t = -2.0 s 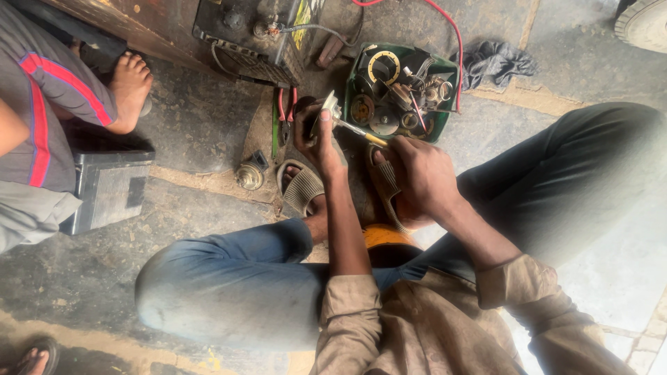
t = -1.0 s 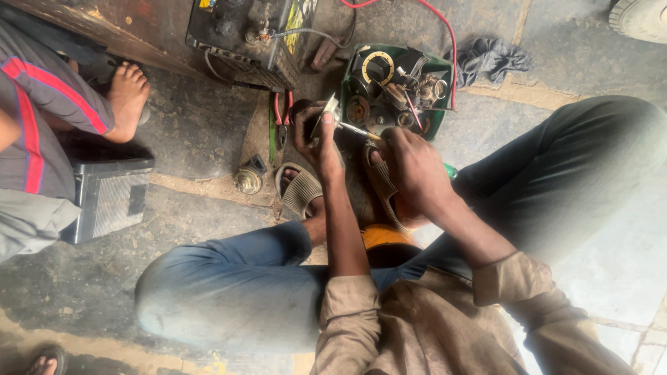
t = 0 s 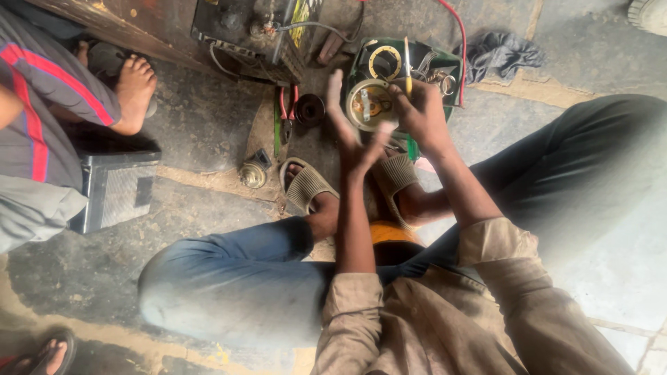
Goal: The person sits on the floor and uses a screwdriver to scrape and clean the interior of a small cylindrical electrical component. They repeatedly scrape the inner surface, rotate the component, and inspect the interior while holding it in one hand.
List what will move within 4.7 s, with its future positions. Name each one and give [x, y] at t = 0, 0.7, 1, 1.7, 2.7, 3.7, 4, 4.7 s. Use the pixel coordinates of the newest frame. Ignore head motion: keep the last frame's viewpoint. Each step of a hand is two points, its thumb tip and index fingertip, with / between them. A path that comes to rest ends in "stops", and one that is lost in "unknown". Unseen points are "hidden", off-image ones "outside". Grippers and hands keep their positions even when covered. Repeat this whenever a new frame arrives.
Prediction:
round metal horn housing: [370, 105] [367, 118] [368, 121] [369, 119] [362, 120] [315, 155] [332, 139] [328, 133]
green-handled screwdriver: [410, 96] [383, 126] [383, 126] [390, 125] [384, 133] [351, 155] [365, 159] [387, 174]
left hand: [376, 106]/[330, 80] [337, 112]/[356, 101] [341, 112]/[358, 100] [351, 117]/[363, 109] [337, 111]/[344, 108] [293, 149]/[297, 148] [301, 143]/[309, 132] [284, 143]/[303, 114]
right hand: [391, 89]/[385, 89] [369, 126]/[374, 111] [371, 125]/[375, 117] [373, 124]/[384, 115] [387, 134]/[378, 116] [343, 150]/[348, 148] [350, 155]/[355, 150] [349, 158]/[350, 148]

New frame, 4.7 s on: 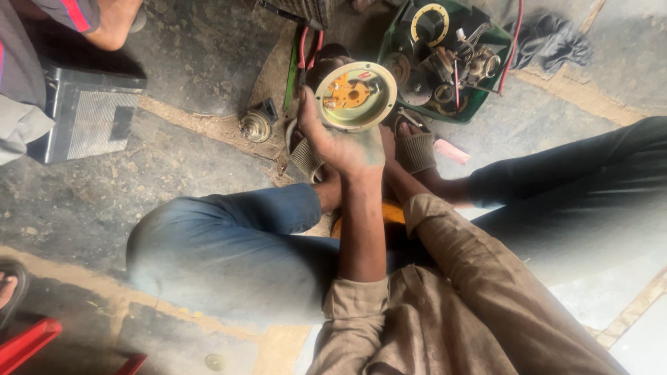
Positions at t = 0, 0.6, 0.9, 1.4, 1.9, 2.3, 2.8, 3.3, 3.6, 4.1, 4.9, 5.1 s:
round metal horn housing: [355, 96] [366, 94] [361, 86] [371, 90] [381, 94] [391, 102] [403, 112] [407, 118] [412, 120] [408, 125] [406, 118] [397, 109]
green-handled screwdriver: [392, 151] [416, 172] [409, 213] [500, 218] [553, 144] [508, 143] [495, 181] [477, 199] [488, 205] [480, 216] [472, 201] [453, 179]
left hand: [303, 99]/[329, 67] [306, 103]/[333, 67] [308, 76]/[341, 43] [323, 75]/[352, 42] [338, 73]/[366, 49] [350, 69]/[380, 61] [364, 80]/[398, 71] [362, 99]/[391, 88] [379, 105]/[401, 101] [372, 113]/[402, 108] [371, 101]/[393, 96] [364, 86]/[386, 85]
right hand: [354, 127]/[356, 115] [408, 158]/[403, 136] [403, 187]/[398, 173] [494, 185]/[472, 172] [485, 152]/[477, 145] [423, 110]/[435, 94] [419, 119]/[439, 118] [423, 132]/[441, 134] [426, 138]/[437, 140] [422, 137]/[436, 144] [418, 129]/[430, 134] [407, 115]/[419, 121]

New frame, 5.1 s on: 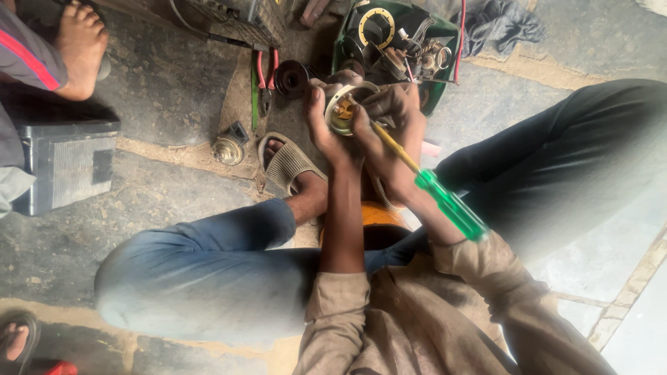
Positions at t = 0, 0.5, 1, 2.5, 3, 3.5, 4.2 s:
green-handled screwdriver: [412, 166] [405, 156] [404, 158] [396, 162] [400, 165] [398, 166] [405, 170]
left hand: [315, 93]/[336, 88] [310, 79]/[333, 76] [310, 74]/[339, 74] [301, 75]/[327, 75] [301, 80]/[330, 77] [310, 86]/[341, 73] [314, 88]/[341, 74]

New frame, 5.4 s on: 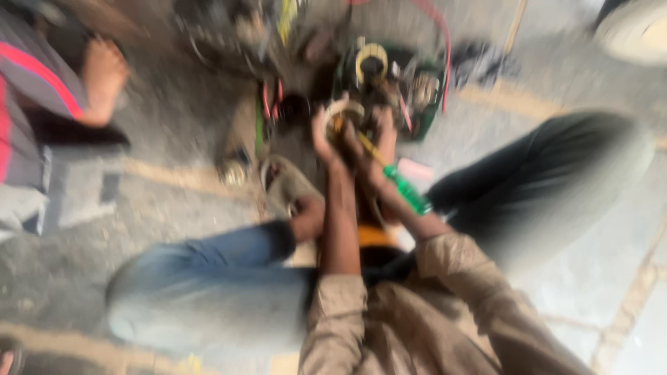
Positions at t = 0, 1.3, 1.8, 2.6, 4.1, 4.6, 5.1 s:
round metal horn housing: [342, 120] [336, 86] [338, 89] [339, 94] stops
green-handled screwdriver: [381, 161] [373, 118] [378, 125] [375, 134] [375, 141] [372, 149] [372, 149]
left hand: [315, 107]/[340, 97] [313, 70]/[335, 57] [312, 76]/[333, 61] [312, 80]/[336, 67] [315, 89]/[337, 71] [313, 92]/[337, 75] [313, 95]/[333, 77]
right hand: [347, 126]/[360, 117] [339, 92]/[350, 87] [343, 93]/[352, 93] [342, 99]/[351, 97] [344, 105]/[352, 104] [341, 109]/[349, 109] [341, 109]/[348, 103]

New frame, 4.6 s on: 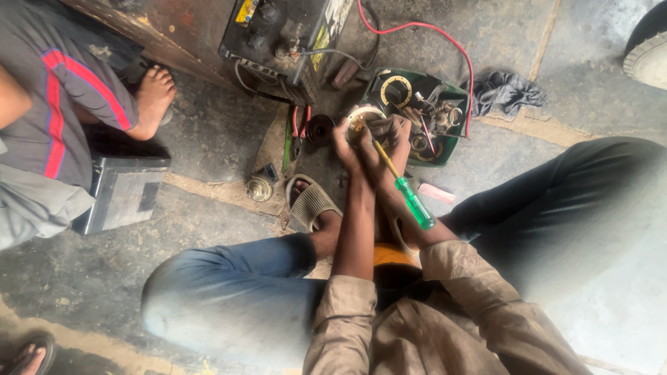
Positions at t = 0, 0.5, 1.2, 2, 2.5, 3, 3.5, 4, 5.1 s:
green-handled screwdriver: [394, 172] [394, 172] [394, 174] [394, 161] [396, 158] [402, 166] [404, 169] [403, 176] [402, 170]
left hand: [340, 118]/[363, 103] [339, 120]/[359, 104] [339, 118]/[359, 103] [339, 104]/[363, 93] [339, 100]/[363, 87] [343, 102]/[369, 94] [344, 112]/[373, 101] [347, 116]/[377, 108] [347, 115]/[364, 103]
right hand: [365, 134]/[373, 134] [366, 134]/[372, 128] [366, 133]/[373, 133] [364, 126]/[374, 121] [366, 124]/[374, 118] [370, 125]/[379, 121] [370, 126]/[377, 125] stops

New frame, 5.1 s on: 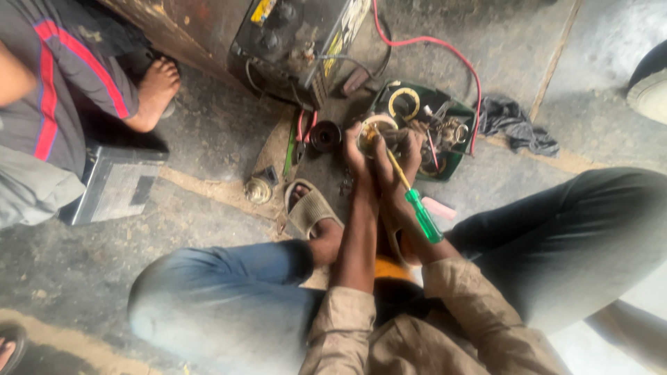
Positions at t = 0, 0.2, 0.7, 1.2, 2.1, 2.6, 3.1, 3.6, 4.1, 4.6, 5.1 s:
round metal horn housing: [376, 135] [375, 134] [376, 134] [375, 132] [370, 134] [372, 137] [372, 139] [348, 143] [354, 145] [337, 141] [351, 144]
green-handled screwdriver: [405, 184] [407, 185] [409, 182] [409, 181] [407, 179] [410, 184] [407, 188] [430, 149] [406, 178] stops
black battery cable: [370, 73] [370, 73] [370, 73] [370, 73] [370, 73] [370, 73] [370, 73] [370, 73] [370, 73] [358, 116] [394, 138]
left hand: [353, 124]/[371, 115] [354, 125]/[373, 117] [354, 125]/[375, 120] [352, 121]/[371, 115] [344, 123]/[365, 116] [348, 126]/[372, 113] [348, 136]/[369, 123] [324, 138]/[341, 120] [328, 139]/[347, 125] [308, 133]/[326, 118] [325, 127]/[345, 119]
right hand: [378, 142]/[384, 141] [378, 142]/[384, 141] [379, 141]/[384, 141] [377, 139]/[384, 140] [378, 142]/[387, 139] [377, 140]/[385, 141] [374, 143]/[382, 143] [404, 138]/[410, 141] [404, 126]/[423, 121] [357, 141]/[362, 134] [467, 213]/[468, 207]

